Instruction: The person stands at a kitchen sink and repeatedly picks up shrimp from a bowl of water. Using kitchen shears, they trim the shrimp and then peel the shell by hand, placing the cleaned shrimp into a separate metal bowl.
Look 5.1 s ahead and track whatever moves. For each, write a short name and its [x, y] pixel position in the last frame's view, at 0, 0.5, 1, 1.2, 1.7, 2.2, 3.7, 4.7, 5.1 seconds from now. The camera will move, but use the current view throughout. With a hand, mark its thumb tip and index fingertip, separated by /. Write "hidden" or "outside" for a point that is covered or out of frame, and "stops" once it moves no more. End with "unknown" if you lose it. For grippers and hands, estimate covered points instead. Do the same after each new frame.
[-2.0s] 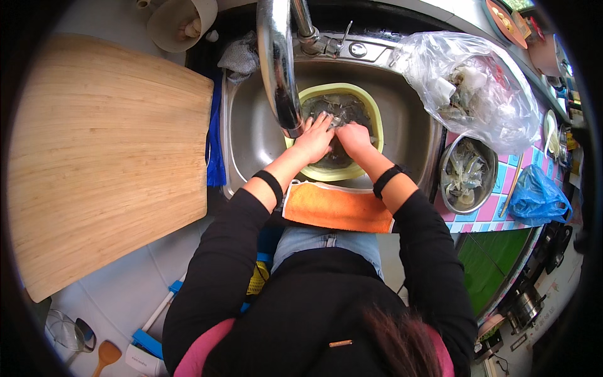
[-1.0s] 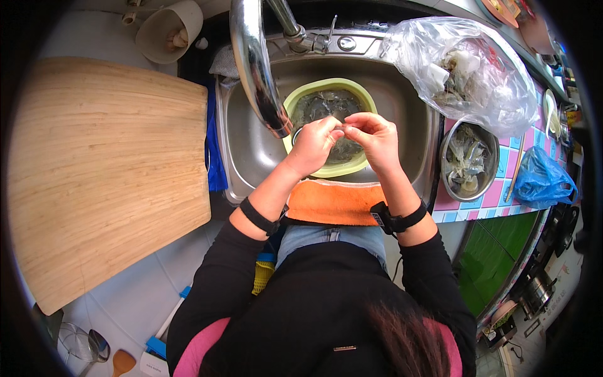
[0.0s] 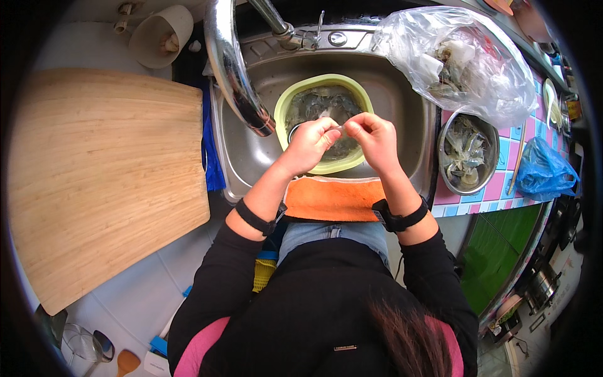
peeled raw shrimp: [340, 128] [355, 123] [349, 121] [351, 121] [351, 123] [351, 121] hidden hidden hidden
left hand: [338, 132]/[337, 136] [347, 127]/[340, 126] [348, 125]/[345, 121] [347, 122]/[349, 120] [344, 117]/[345, 118] [330, 105]/[332, 112] [333, 131]/[339, 117] [339, 131]/[343, 123] [343, 140]/[343, 134]
right hand: [349, 125]/[348, 126] [361, 128]/[361, 118] [354, 127]/[359, 131] [354, 126]/[361, 131] [354, 129]/[358, 130] [363, 128]/[364, 132] [360, 126]/[359, 114] [346, 138]/[347, 141] [351, 143]/[350, 146]

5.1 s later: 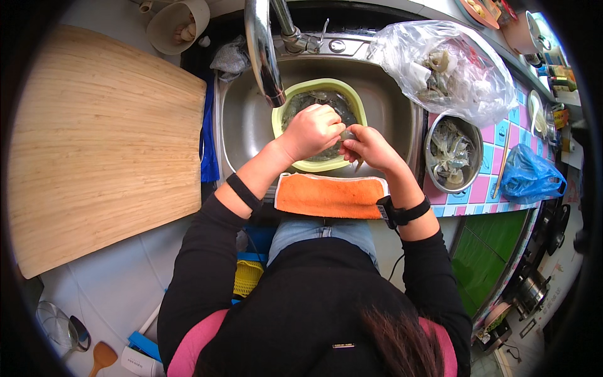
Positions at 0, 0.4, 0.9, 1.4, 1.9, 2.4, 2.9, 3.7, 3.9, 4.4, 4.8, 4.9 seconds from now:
raw gray shrimp: [347, 135] [345, 136] [345, 133] [342, 130] [340, 132] [352, 133] [378, 113] [362, 114] [359, 118] [364, 119] [366, 124] [377, 127]
shrimp head: hidden hidden hidden hidden [325, 125] [359, 87] [422, 73] hidden hidden hidden hidden hidden
piece of shrimp shell: hidden hidden hidden hidden hidden hidden hidden [348, 103] [346, 102] [340, 97] [349, 79] [382, 67]
left hand: [336, 136]/[337, 130] [332, 133]/[336, 128] [335, 130]/[337, 126] [330, 121]/[331, 120] [323, 117]/[328, 121] [357, 82]/[356, 87] [410, 80]/[425, 67] [361, 114]/[361, 110] [360, 112]/[358, 111] [358, 96]/[360, 103] [368, 82]/[369, 94] [400, 77]/[397, 80]
right hand: [344, 141]/[343, 143] [342, 143]/[352, 147] [344, 141]/[355, 140] [344, 137]/[353, 138] [346, 139]/[356, 140] [356, 141]/[365, 141] [377, 120]/[380, 118] [362, 122]/[361, 125] [355, 124]/[354, 129] [362, 123]/[357, 127] [367, 130]/[365, 134] [374, 133]/[374, 137]

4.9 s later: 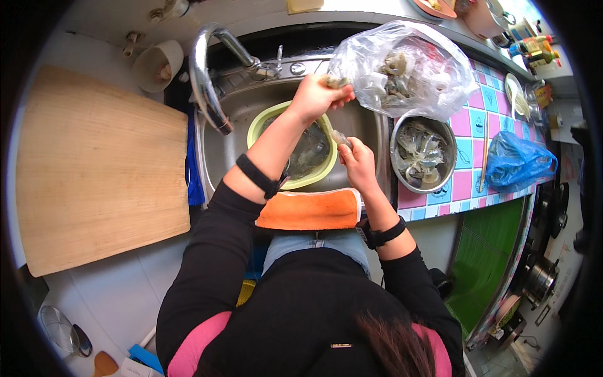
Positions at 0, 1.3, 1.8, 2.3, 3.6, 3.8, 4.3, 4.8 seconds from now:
raw gray shrimp: [341, 139] [300, 144] [303, 147] [304, 147] [315, 152] [321, 160] [325, 163] [327, 151]
black and white kitchen shears: [286, 165] [286, 165] [286, 165] [286, 165] [286, 165] [286, 165] [287, 159] [287, 153]
left hand: [353, 88]/[351, 92] [299, 149]/[302, 141] [299, 152]/[295, 141] [296, 147]/[291, 145] [297, 139]/[294, 138] [302, 134]/[301, 131] [383, 80]/[398, 59] [280, 155]/[274, 149]
right hand: [339, 145]/[340, 150] [303, 148]/[302, 151] [308, 152]/[307, 149] [310, 153]/[312, 147] [322, 160]/[331, 158] [326, 164]/[334, 164] [332, 170]/[339, 170] [315, 148]/[317, 150]

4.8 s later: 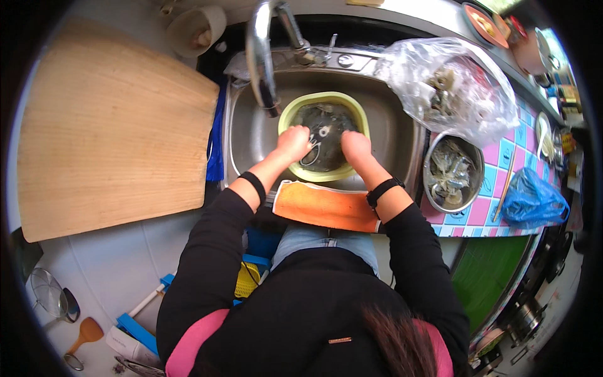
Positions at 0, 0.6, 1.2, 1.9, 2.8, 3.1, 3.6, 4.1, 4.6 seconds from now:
raw gray shrimp: [359, 150] [363, 137] [356, 134] [360, 140] [360, 128] [372, 132] [371, 132] [371, 123] [367, 120]
black and white kitchen shears: [316, 143] [306, 143] [313, 160] [318, 163] [327, 165] [339, 172] [341, 175] [335, 163] [329, 162]
left hand: [309, 144]/[304, 137] [297, 173]/[291, 166] [287, 188]/[288, 176] [289, 189]/[296, 176] [309, 201]/[315, 188] [326, 211]/[333, 194] [332, 214]/[338, 198] [320, 200]/[329, 190] [313, 198]/[322, 188]
right hand: [345, 144]/[346, 146] [370, 142]/[370, 134] [365, 137]/[361, 129] [366, 144]/[360, 134] [392, 126]/[357, 111] [384, 120]/[374, 121] [379, 124]/[366, 125] [368, 122]/[357, 126] [357, 128]/[350, 133]

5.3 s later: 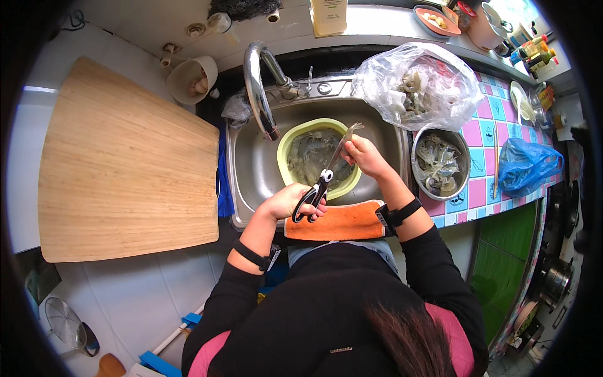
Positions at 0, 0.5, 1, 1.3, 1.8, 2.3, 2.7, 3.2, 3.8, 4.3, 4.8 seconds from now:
raw gray shrimp: [349, 136] [346, 137] [346, 136] [344, 141] [340, 146] [339, 152] [322, 162] [318, 157] [324, 157] stops
black and white kitchen shears: [325, 177] [323, 176] [322, 173] [321, 171] [292, 157] [299, 159] [280, 162] stops
left hand: [317, 211]/[323, 203] [317, 210]/[322, 201] [315, 207]/[321, 198] [314, 206]/[320, 195] [288, 180]/[284, 180] [290, 170]/[287, 166] [313, 161]/[317, 164] [316, 157]/[321, 158] [318, 157]/[323, 156] [321, 159]/[323, 154] [324, 164]/[329, 156]
right hand: [344, 143]/[339, 150] [342, 143]/[337, 151] [342, 143]/[336, 152] [340, 146]/[337, 156] [340, 153]/[339, 160] [333, 165]/[336, 165] [329, 162]/[328, 167] [325, 170]/[329, 166] [328, 167]/[336, 166] [329, 166]/[334, 173] [332, 165]/[336, 173]

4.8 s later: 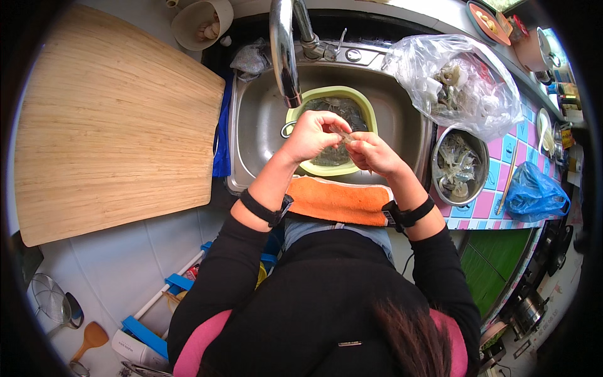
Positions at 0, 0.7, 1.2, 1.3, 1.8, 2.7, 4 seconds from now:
raw gray shrimp: [343, 136] [349, 141] [348, 136] [347, 137] [348, 126] [350, 131] [351, 123]
left hand: [340, 138]/[348, 132] [346, 138]/[348, 135] [343, 126]/[342, 127] [342, 124]/[341, 124] [324, 124]/[325, 118] [343, 144]/[346, 117] [331, 114]/[339, 115]
right hand: [349, 142]/[352, 152] [352, 145]/[358, 154] [351, 141]/[356, 151] [350, 143]/[355, 152] [349, 138]/[355, 138] [359, 136]/[355, 145] [356, 138]/[353, 136]

